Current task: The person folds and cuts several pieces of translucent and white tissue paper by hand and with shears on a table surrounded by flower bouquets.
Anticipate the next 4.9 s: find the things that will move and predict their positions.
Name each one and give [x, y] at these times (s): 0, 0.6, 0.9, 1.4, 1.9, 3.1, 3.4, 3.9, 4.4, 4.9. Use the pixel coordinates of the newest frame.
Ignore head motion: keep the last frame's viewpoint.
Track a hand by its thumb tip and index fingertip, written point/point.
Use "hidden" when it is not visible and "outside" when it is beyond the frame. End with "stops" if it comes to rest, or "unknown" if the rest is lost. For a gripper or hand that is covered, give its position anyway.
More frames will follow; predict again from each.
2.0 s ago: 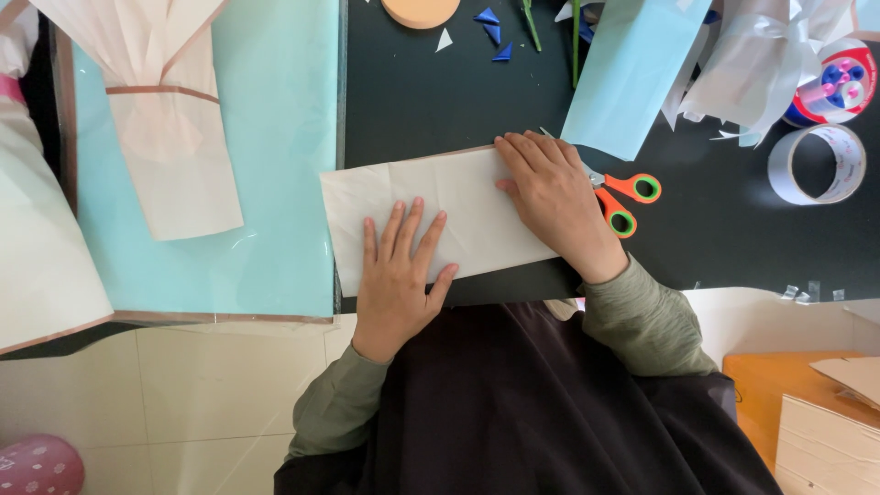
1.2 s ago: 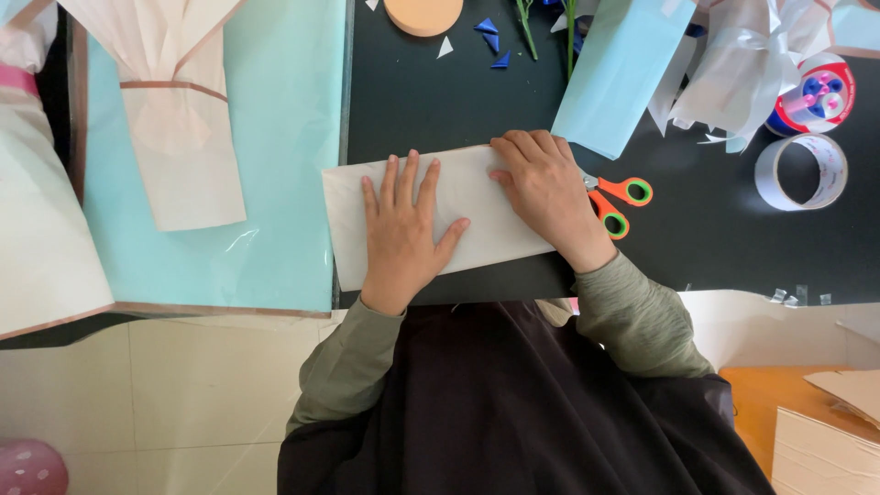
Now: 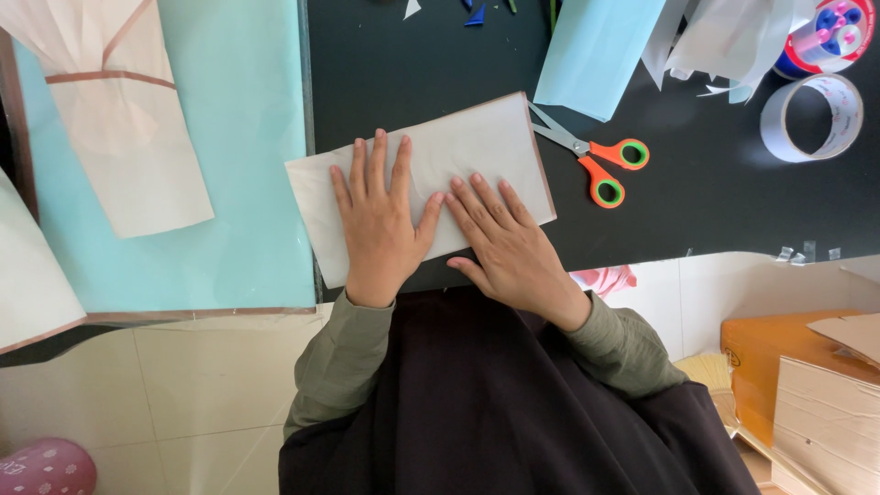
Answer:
white tissue paper with rose-gold border: [424, 190] [422, 199] [422, 194] [419, 191] [419, 190] [429, 204] [442, 214] [440, 207] [436, 192] [441, 187]
left hand: [439, 193]/[407, 139] [438, 241]/[410, 191] [436, 241]/[411, 188] [434, 234]/[407, 184] [437, 235]/[407, 183] [410, 301]/[399, 276] [403, 269]/[379, 233] [404, 240]/[398, 200] [407, 230]/[396, 192] [480, 160]/[500, 130]
right hand: [442, 263]/[442, 194] [443, 269]/[444, 202] [430, 289]/[427, 239] [482, 276]/[507, 206] [438, 295]/[449, 223] [484, 223]/[466, 211] [503, 202]/[465, 191] [502, 192]/[475, 180] [491, 206]/[482, 183] [493, 202]/[485, 179]

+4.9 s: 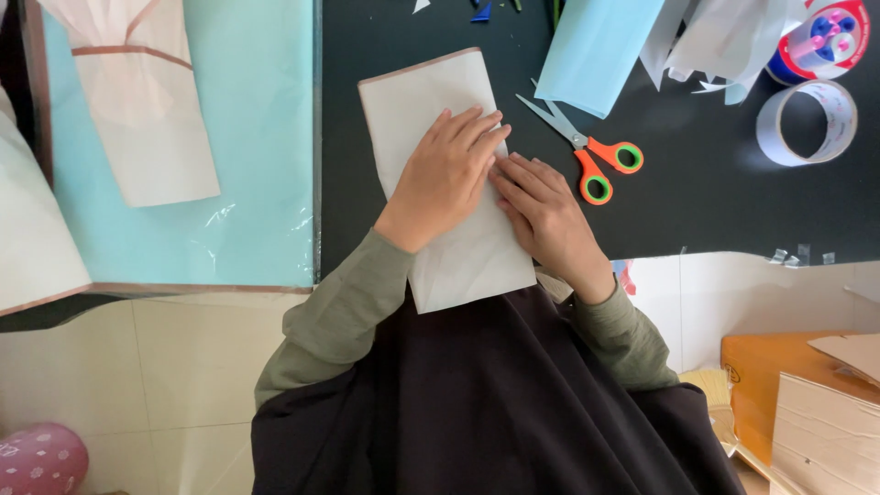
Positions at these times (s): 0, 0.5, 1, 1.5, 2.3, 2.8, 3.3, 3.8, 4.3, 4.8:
white tissue paper with rose-gold border: [448, 182] [444, 174] [440, 158] [436, 150] [442, 169] [489, 211] [451, 214] [436, 253] [427, 227] [431, 225]
left hand: [487, 156]/[508, 128] [493, 133]/[504, 86] [497, 100]/[482, 34] [496, 91]/[479, 29] [487, 94]/[456, 27] [480, 139]/[460, 142] [382, 245]/[379, 251] [309, 217]/[294, 201] [355, 224]/[334, 196] [376, 288]/[380, 260]
right hand: [499, 197]/[492, 174] [498, 190]/[486, 165] [501, 193]/[493, 162] [526, 251]/[516, 213] [522, 221]/[541, 221] [602, 202]/[603, 203] [590, 242]/[574, 258] [620, 202]/[647, 180] [502, 284]/[496, 224] [518, 273]/[503, 235]

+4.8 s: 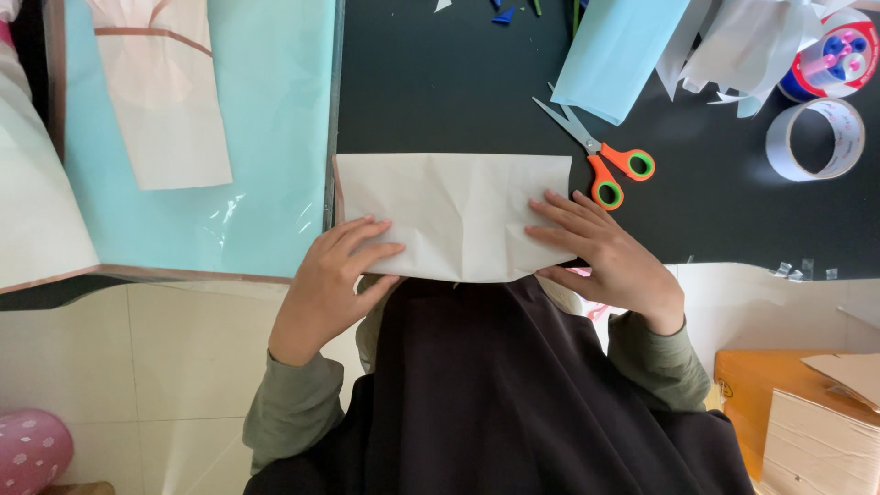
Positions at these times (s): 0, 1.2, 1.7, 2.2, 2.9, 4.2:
white tissue paper with rose-gold border: [454, 217] [517, 272] [453, 247] [475, 221] [471, 226] [455, 215]
left hand: [396, 277]/[401, 250] [192, 405]/[282, 320] [348, 283]/[351, 284] [372, 260]/[359, 276] [358, 232]/[347, 258] [377, 238]/[344, 220]
right hand: [538, 269]/[525, 231] [758, 363]/[786, 264] [592, 253]/[574, 253] [604, 206]/[590, 214] [575, 246]/[580, 255] [542, 214]/[572, 230]

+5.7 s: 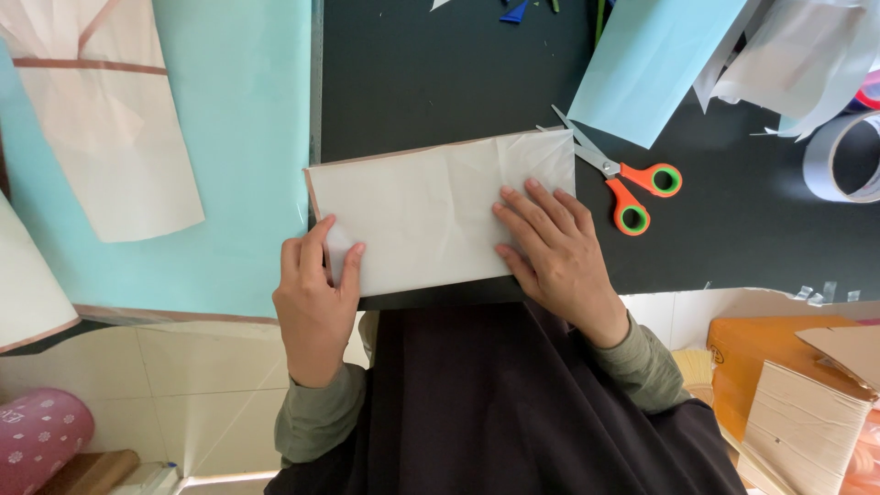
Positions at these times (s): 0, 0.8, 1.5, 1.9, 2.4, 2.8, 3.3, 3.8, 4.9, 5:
white tissue paper with rose-gold border: [443, 213] [444, 204] [450, 202] [448, 201] [442, 201] [435, 206] [449, 215] [460, 261] [485, 238] [511, 206]
left hand: [357, 246]/[329, 225] [460, 248]/[437, 190] [457, 246]/[442, 187] [463, 245]/[443, 187] [456, 249]/[431, 189] [446, 248]/[427, 191] [348, 276]/[360, 231] [261, 331]/[264, 290] [409, 288]/[401, 268] [385, 291]/[370, 252]
right hand: [496, 242]/[493, 205] [496, 234]/[494, 194] [444, 302]/[456, 232] [510, 279]/[548, 198] [474, 293]/[473, 247] [437, 302]/[442, 238] [452, 300]/[450, 246] [510, 292]/[481, 290] [585, 255]/[587, 243] [622, 262]/[628, 249]

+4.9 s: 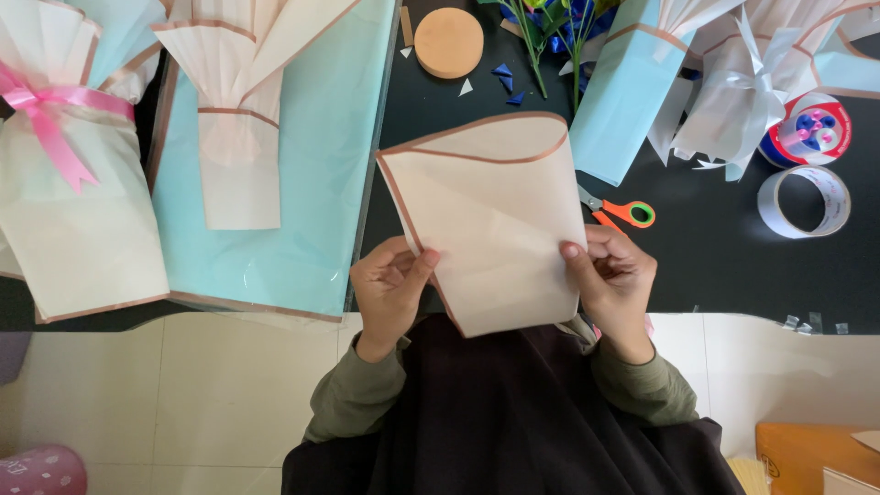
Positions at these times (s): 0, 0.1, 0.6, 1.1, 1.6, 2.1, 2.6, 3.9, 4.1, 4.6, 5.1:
white tissue paper with rose-gold border: [492, 223] [510, 200] [486, 217] [488, 218] [488, 224] [487, 225] [487, 228] [491, 232] [490, 229] [486, 215] [486, 215]
left hand: [434, 252]/[430, 240] [418, 243]/[410, 218] [438, 281]/[433, 270] [422, 262]/[417, 242] [412, 265]/[410, 241] [408, 275]/[414, 249] [407, 284]/[411, 242] [426, 272]/[413, 238] [424, 270]/[410, 234] [457, 252]/[448, 216] [464, 257]/[447, 220]
right hand: [569, 244]/[571, 236] [593, 238]/[598, 230] [495, 266]/[478, 259] [489, 266]/[477, 258] [491, 270]/[482, 267] [487, 276]/[481, 266] [482, 285]/[480, 266] [495, 270]/[508, 236] [494, 270]/[508, 233] [486, 257]/[506, 221] [488, 256]/[504, 225]

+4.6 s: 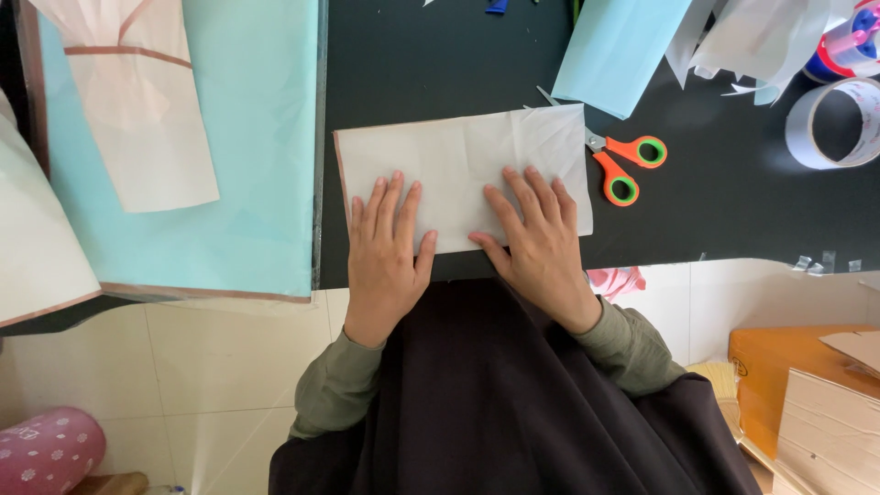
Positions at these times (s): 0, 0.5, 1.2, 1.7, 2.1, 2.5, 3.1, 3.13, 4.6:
left hand: [433, 229]/[419, 186] [441, 233]/[419, 190] [439, 233]/[419, 186] [441, 231]/[417, 185] [445, 230]/[420, 182] [449, 230]/[423, 182] [426, 231]/[421, 189] [421, 232]/[418, 191] [401, 289]/[396, 265]
right hand: [468, 232]/[488, 187] [469, 231]/[487, 193] [491, 220]/[491, 189] [461, 279]/[471, 221] [543, 266]/[568, 211] [556, 261]/[587, 214] [459, 289]/[459, 229] [459, 290]/[458, 230] [455, 294]/[455, 236]

